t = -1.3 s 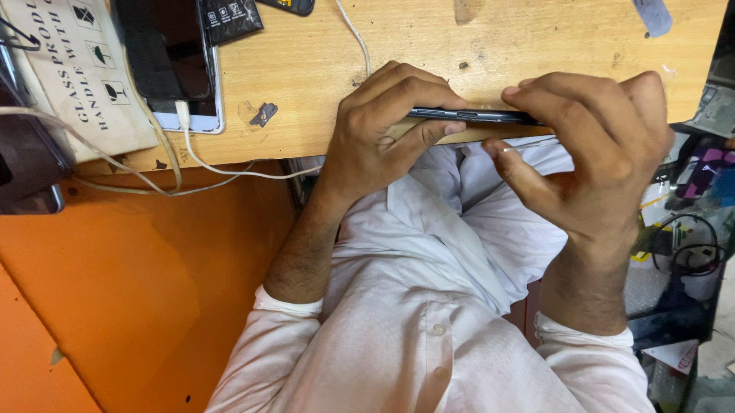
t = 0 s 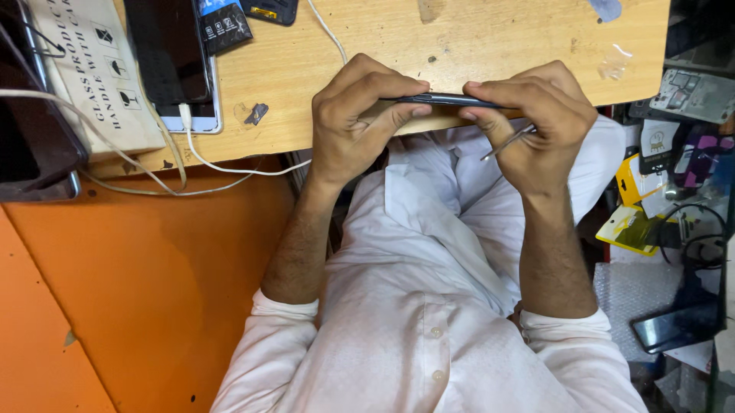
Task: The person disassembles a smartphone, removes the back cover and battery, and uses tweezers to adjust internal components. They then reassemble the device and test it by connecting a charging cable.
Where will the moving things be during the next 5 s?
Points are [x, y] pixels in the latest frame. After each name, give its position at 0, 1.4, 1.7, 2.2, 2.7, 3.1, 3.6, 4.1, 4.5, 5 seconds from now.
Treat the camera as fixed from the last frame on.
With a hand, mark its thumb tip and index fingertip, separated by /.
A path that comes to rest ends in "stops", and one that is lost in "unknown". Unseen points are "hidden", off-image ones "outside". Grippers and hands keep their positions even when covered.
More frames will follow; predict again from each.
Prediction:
black Samsung smartphone: [450, 101] [501, 177] [494, 199] [465, 205] [454, 218] [404, 156] [494, 295] [674, 259] hidden hidden
metal tweezers: [508, 142] [565, 254] [569, 253] [552, 175] [537, 104] [526, 51] [535, 14] stops
left hand: [427, 112]/[420, 89] [472, 203]/[466, 155] [465, 213]/[461, 183] [434, 200]/[425, 179] [400, 163]/[377, 197] [331, 150]/[335, 178] [478, 278]/[447, 261] [473, 232]/[476, 215] [419, 226]/[419, 227] [432, 222]/[432, 228]
right hand: [459, 111]/[478, 89] [520, 204]/[546, 187] [512, 213]/[529, 188] [509, 231]/[513, 206] [515, 232]/[505, 217] [535, 81]/[560, 36] [529, 285]/[482, 271] [655, 285]/[671, 272] [730, 251]/outside outside

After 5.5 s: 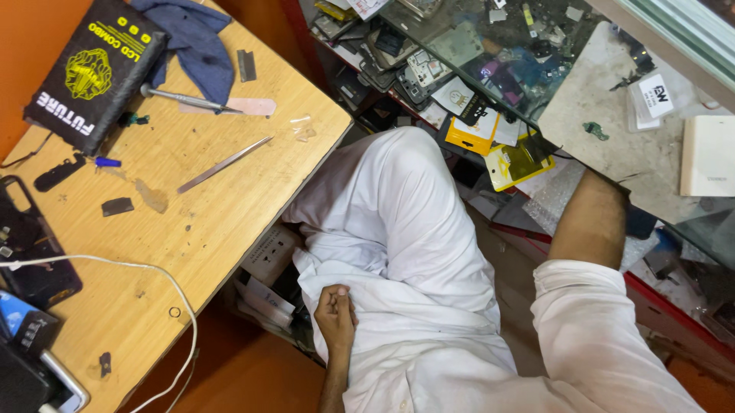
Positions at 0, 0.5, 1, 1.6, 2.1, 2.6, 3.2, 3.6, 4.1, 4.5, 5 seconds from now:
black smartphone with worn edges: [21, 373] [21, 373] [21, 373] [21, 373] [21, 373] [21, 373] [21, 373] [4, 322] outside outside outside
left hand: [343, 287]/[350, 289] [345, 283]/[349, 281] [340, 310]/[315, 285] [81, 352]/[70, 343] [61, 305]/[53, 300] [63, 304]/[63, 300] outside outside outside outside outside
right hand: [617, 146]/[629, 144] [571, 181]/[579, 175] [356, 286]/[300, 237] [213, 167]/[202, 161] [217, 147]/[201, 140] [207, 147]/[195, 144] [191, 152]/[183, 148] [213, 135]/[204, 125] [217, 134]/[211, 126] [222, 132]/[215, 123] [182, 176]/[174, 179]

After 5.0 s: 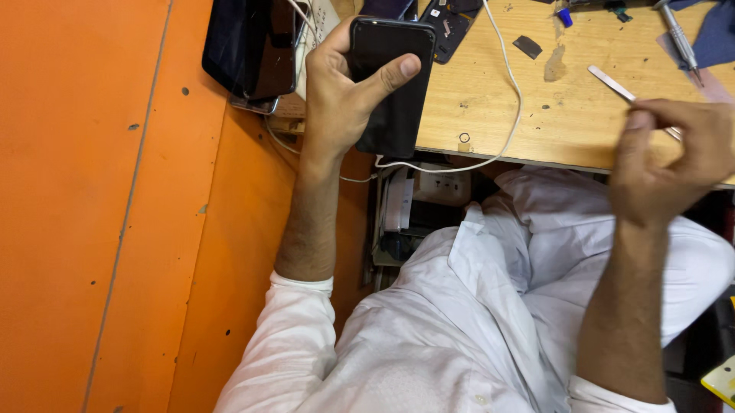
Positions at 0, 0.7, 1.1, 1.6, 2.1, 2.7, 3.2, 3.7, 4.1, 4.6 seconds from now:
black smartphone with worn edges: [390, 87] [433, 79] [417, 81] [412, 83] [411, 87] [433, 86] [439, 92] [375, 57] [359, 16] [343, 49]
purple-blue smartphone with cracked screen: [255, 106] [255, 106] [255, 106] [255, 106] [255, 106] [255, 106] [255, 106] [255, 106] [255, 106] [243, 91]
left hand: [415, 62]/[405, 39] [427, 75]/[416, 51] [417, 79]/[405, 52] [416, 83]/[405, 59] [422, 82]/[412, 58] [421, 52]/[430, 59] [421, 60]/[423, 48] [369, 20]/outside [382, 39]/[352, 14] [291, 86]/[262, 68]
right hand: [638, 113]/[632, 109] [459, 112]/[455, 104] [448, 118]/[448, 108] [448, 120]/[447, 112] [453, 121]/[453, 114] [433, 139]/[438, 117] [436, 141]/[441, 114] [376, 84]/[375, 72] [365, 48]/[371, 52] [366, 72]/[382, 50]

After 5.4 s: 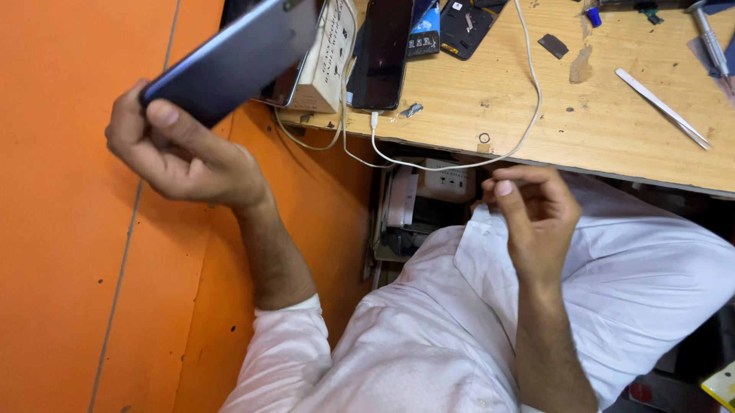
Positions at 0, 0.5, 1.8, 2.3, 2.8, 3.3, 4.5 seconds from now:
purple-blue smartphone with cracked screen: [232, 60] [526, 176] [541, 231] [462, 82] [472, 71] [468, 69] [466, 75]
blue-handled SIM ejector pin: [593, 17] [593, 17] [593, 17] [593, 17] [603, 50] [539, 143] [511, 135]
left hand: [166, 109]/[154, 88] [436, 182]/[441, 168] [520, 240]/[533, 207] [486, 107]/[466, 55] [497, 93]/[473, 41] [492, 98]/[467, 42] [493, 106]/[464, 47]
right hand: [499, 181]/[501, 173] [519, 215]/[532, 185] [566, 247]/[566, 227] [630, 78]/[643, 66] [612, 51]/[609, 36] [547, 139]/[550, 125] [524, 134]/[522, 122]

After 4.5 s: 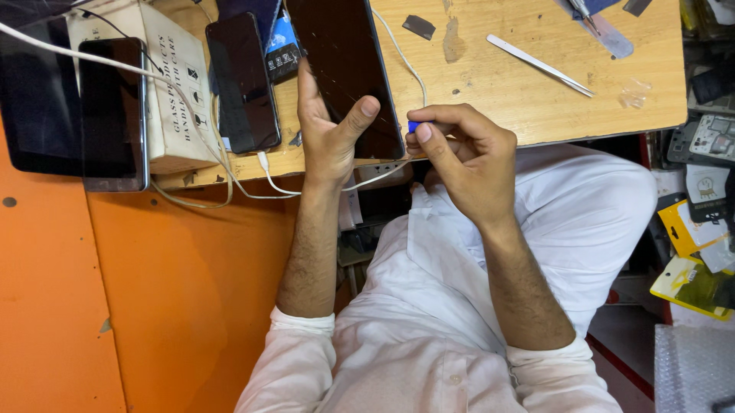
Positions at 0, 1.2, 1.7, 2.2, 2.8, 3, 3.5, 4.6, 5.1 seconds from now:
purple-blue smartphone with cracked screen: [346, 71] [342, 71] [348, 69] [360, 68] [355, 68] [353, 68] [352, 69] [360, 67] [366, 72]
blue-handled SIM ejector pin: [413, 126] [394, 125] [505, 81] hidden hidden hidden hidden hidden hidden
SIM card tray: hidden hidden hidden hidden hidden hidden [411, 117] [487, 72] outside
left hand: [378, 105]/[331, 39] [372, 96]/[315, 42] [379, 93]/[336, 40] [393, 92]/[356, 45] [390, 91]/[352, 50] [391, 93]/[352, 52] [385, 86]/[347, 49] [389, 86]/[354, 43] [378, 85]/[359, 46]
right hand: [421, 128]/[416, 114] [400, 127]/[399, 114] [514, 78]/[514, 64] outside [415, 131]/[420, 125] [414, 134]/[421, 126] [415, 120]/[411, 103] [500, 70]/[505, 56] [588, 16]/[595, 6]

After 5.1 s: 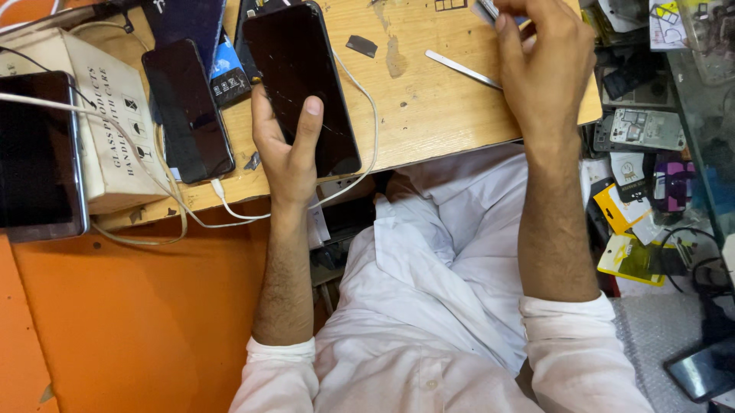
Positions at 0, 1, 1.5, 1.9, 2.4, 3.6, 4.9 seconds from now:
purple-blue smartphone with cracked screen: [302, 92] [307, 95] [414, 71] [403, 81] [392, 81] [384, 83] [379, 81]
small dark razor blade: [361, 46] [451, 133] [499, 129] [476, 145] [456, 146] [450, 131] [438, 119]
left hand: [315, 103]/[293, 67] [339, 110]/[279, 56] [434, 80]/[393, 18] [413, 96]/[388, 40] [401, 98]/[381, 40] [407, 100]/[368, 52] [411, 103]/[366, 55]
right hand: [503, 19]/[507, 9] [463, 167]/[462, 140] [510, 142]/[524, 118] [479, 158]/[499, 139] [463, 154]/[479, 139] [453, 137]/[470, 134] [441, 120]/[453, 127]

